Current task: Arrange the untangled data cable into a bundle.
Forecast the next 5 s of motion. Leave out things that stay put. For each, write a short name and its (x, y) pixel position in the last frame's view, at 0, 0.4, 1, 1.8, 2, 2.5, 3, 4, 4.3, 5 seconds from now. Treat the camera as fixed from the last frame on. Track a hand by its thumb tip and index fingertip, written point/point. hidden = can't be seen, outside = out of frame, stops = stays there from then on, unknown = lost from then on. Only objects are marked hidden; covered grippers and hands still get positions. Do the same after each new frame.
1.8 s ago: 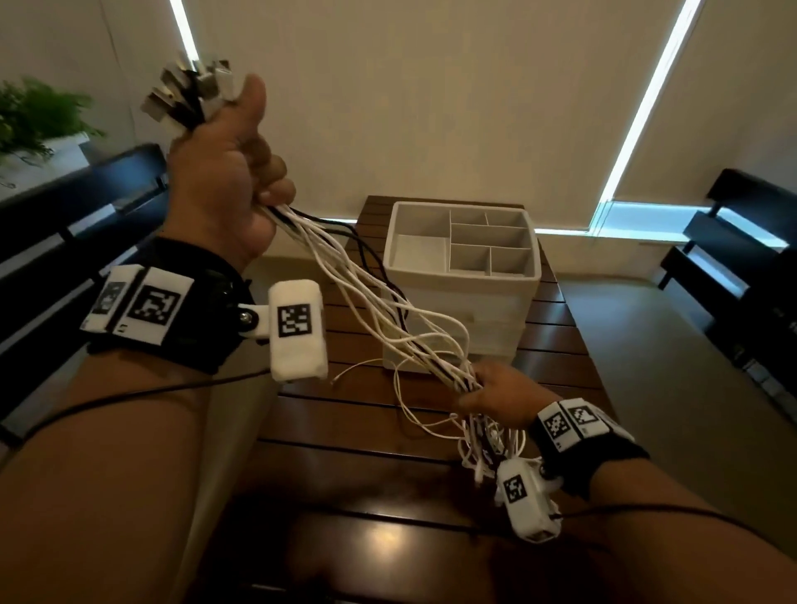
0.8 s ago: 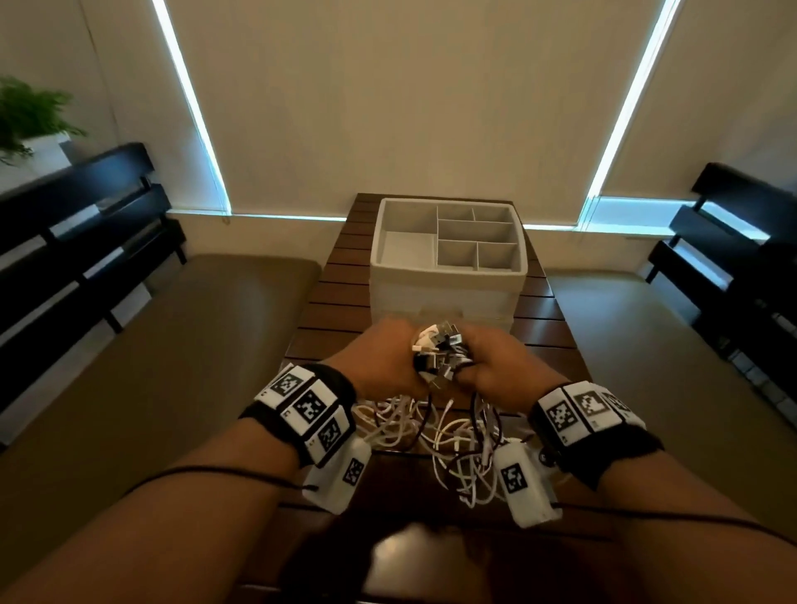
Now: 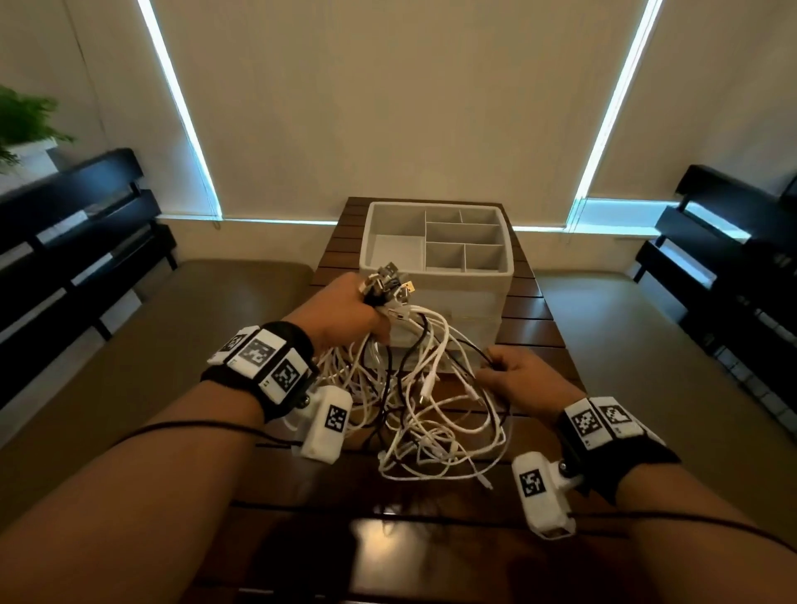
bunch of white and black data cables: (405, 367) (408, 373) (395, 387) (377, 381) (377, 379) (367, 372) (369, 374) (371, 355) (386, 358) (409, 398)
left hand: (387, 337)/(389, 326) (395, 347)/(393, 342) (371, 357)/(378, 341) (350, 348)/(357, 331) (357, 351)/(364, 333) (347, 346)/(352, 321) (340, 354)/(345, 332) (381, 246)/(354, 260) (406, 268)/(385, 284) (444, 324)/(454, 319)
right hand: (469, 373)/(472, 380) (464, 351)/(449, 341) (496, 369)/(498, 376) (507, 363)/(488, 371) (474, 355)/(467, 358) (506, 344)/(497, 348) (517, 350)/(510, 361) (374, 397)/(371, 372) (363, 369)/(368, 335) (377, 334)/(373, 257)

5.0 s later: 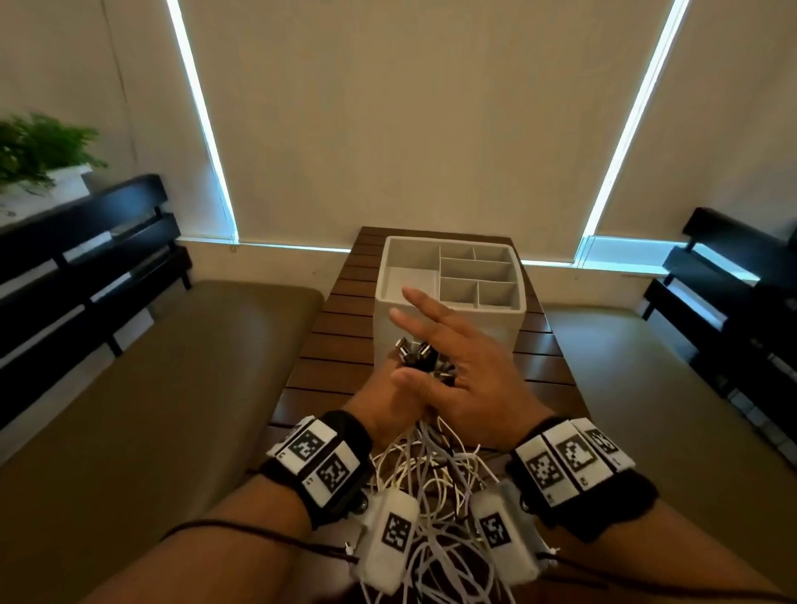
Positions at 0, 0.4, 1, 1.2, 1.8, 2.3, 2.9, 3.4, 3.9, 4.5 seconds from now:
bunch of white and black data cables: (426, 436) (428, 448) (427, 462) (433, 465) (443, 461) (440, 454) (444, 458) (439, 460) (433, 454) (426, 417)
left hand: (461, 363)/(471, 358) (453, 368)/(470, 362) (465, 405)/(468, 389) (461, 401)/(474, 381) (471, 406)/(481, 396) (478, 417)/(470, 396) (471, 419)/(473, 403) (472, 421)/(477, 392) (457, 372)/(462, 364) (416, 308)/(392, 356)
right hand: (397, 372)/(395, 296) (400, 374)/(399, 292) (411, 428)/(422, 308) (407, 412)/(396, 335) (424, 436)/(422, 320) (457, 376)/(443, 358) (429, 385)/(437, 377) (435, 366)/(417, 304) (410, 443)/(445, 297) (429, 400)/(434, 439)

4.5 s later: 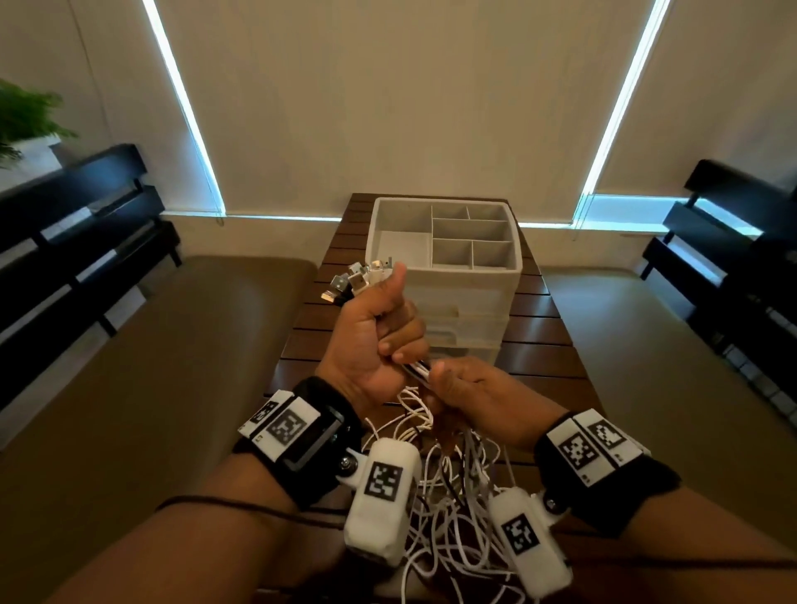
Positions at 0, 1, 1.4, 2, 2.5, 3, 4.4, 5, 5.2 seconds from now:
bunch of white and black data cables: (417, 380) (402, 373) (407, 392) (431, 411) (436, 412) (444, 403) (426, 391) (450, 376) (452, 370)
left hand: (404, 267)/(380, 318) (389, 280)/(404, 303) (393, 284)/(371, 325) (444, 329)/(446, 346) (458, 422)/(468, 382) (446, 415)/(465, 395) (426, 352)/(440, 355) (457, 366)/(469, 402) (472, 373)/(480, 385)
right hand: (419, 362)/(427, 401) (393, 391)/(404, 389) (395, 430)/(423, 419) (450, 389)/(440, 380) (447, 392)/(431, 373) (455, 382)/(444, 361) (406, 421)/(419, 401) (408, 448)/(402, 432) (410, 438)/(419, 442)

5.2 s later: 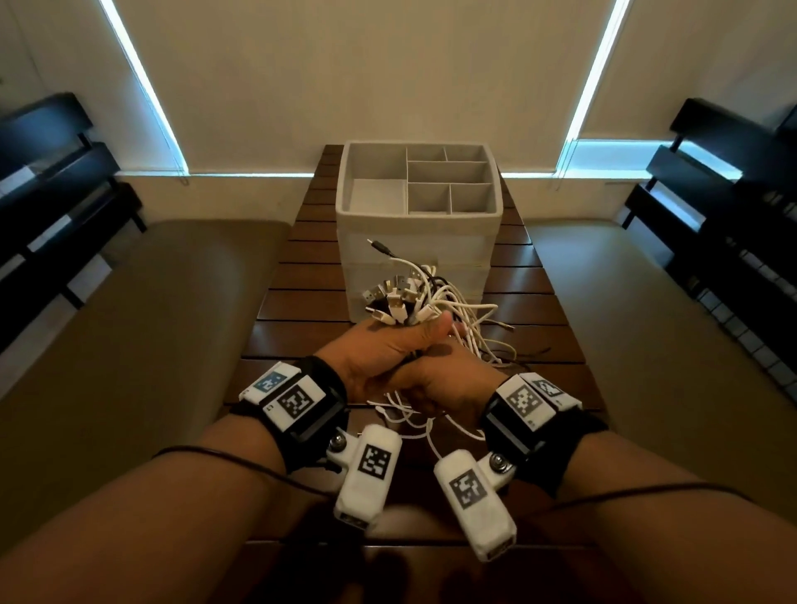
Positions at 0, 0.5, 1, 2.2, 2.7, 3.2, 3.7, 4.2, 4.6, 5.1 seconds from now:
bunch of white and black data cables: (430, 318) (434, 317) (402, 355) (408, 351) (408, 343) (414, 351) (410, 338) (411, 344) (412, 342) (406, 331)
left hand: (449, 317)/(459, 331) (453, 333)/(455, 330) (418, 332)/(424, 327) (397, 270)/(397, 292) (402, 253)/(406, 294) (406, 256)/(408, 286) (415, 252)/(423, 281) (418, 267)/(429, 284) (440, 282)/(439, 289) (414, 276)/(417, 285)
right hand: (389, 388)/(398, 391) (390, 388)/(386, 386) (406, 345)/(407, 264) (430, 268)/(417, 301) (420, 302)/(417, 300) (444, 277)/(432, 316) (433, 280)/(423, 302) (424, 285)/(420, 309) (419, 291)/(407, 304) (418, 312)/(416, 307)

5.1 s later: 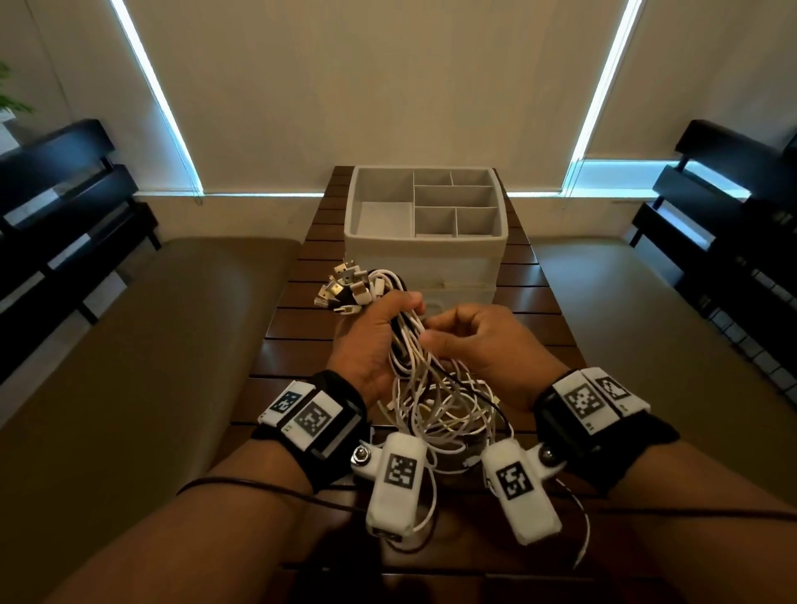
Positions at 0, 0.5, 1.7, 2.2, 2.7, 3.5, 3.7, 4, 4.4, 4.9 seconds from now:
bunch of white and black data cables: (411, 355) (410, 348) (420, 345) (416, 357) (416, 353) (404, 341) (410, 346) (405, 356) (395, 367) (399, 363)
left hand: (419, 300)/(422, 309) (412, 294)/(409, 306) (446, 305)/(460, 321) (455, 335)/(460, 320) (459, 328)/(459, 337) (460, 312)/(441, 327) (434, 298)/(449, 319) (411, 291)/(413, 311) (410, 296)/(394, 326) (429, 320)/(403, 338)
right hand: (423, 336)/(421, 331) (407, 332)/(406, 326) (399, 379)/(393, 372) (408, 401)/(396, 384) (408, 389)/(399, 376) (391, 358)/(394, 359) (399, 369)/(396, 361) (402, 405)/(400, 388) (416, 424)/(421, 406) (444, 391)/(445, 379)

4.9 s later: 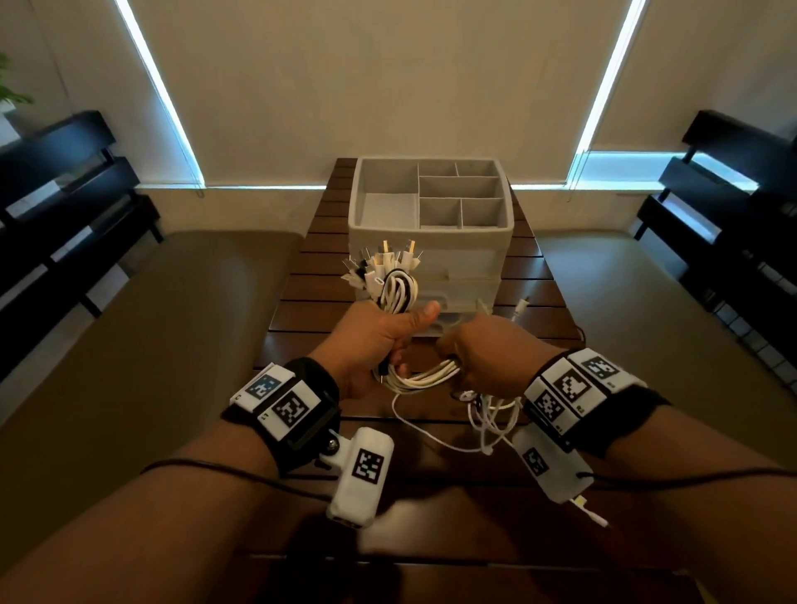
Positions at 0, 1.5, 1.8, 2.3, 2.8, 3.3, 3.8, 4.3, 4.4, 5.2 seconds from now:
bunch of white and black data cables: (405, 355) (384, 352) (377, 344) (373, 339) (377, 341) (381, 341) (391, 359) (394, 357) (398, 357) (401, 366)
left hand: (435, 311)/(409, 329) (391, 364)/(386, 369) (384, 361)/(377, 364) (374, 346)/(372, 355) (383, 355)/(379, 356) (384, 372)/(384, 364) (390, 380)/(388, 373) (399, 382)/(407, 372) (399, 384)/(404, 377) (407, 400)/(414, 388)
right hand: (449, 383)/(450, 371) (415, 343)/(426, 341) (426, 331)/(435, 332) (441, 318)/(453, 323) (405, 374)/(406, 278) (401, 346)/(405, 338) (416, 376)/(408, 313) (407, 362)/(403, 348) (411, 361)/(409, 347) (410, 351)/(403, 345)

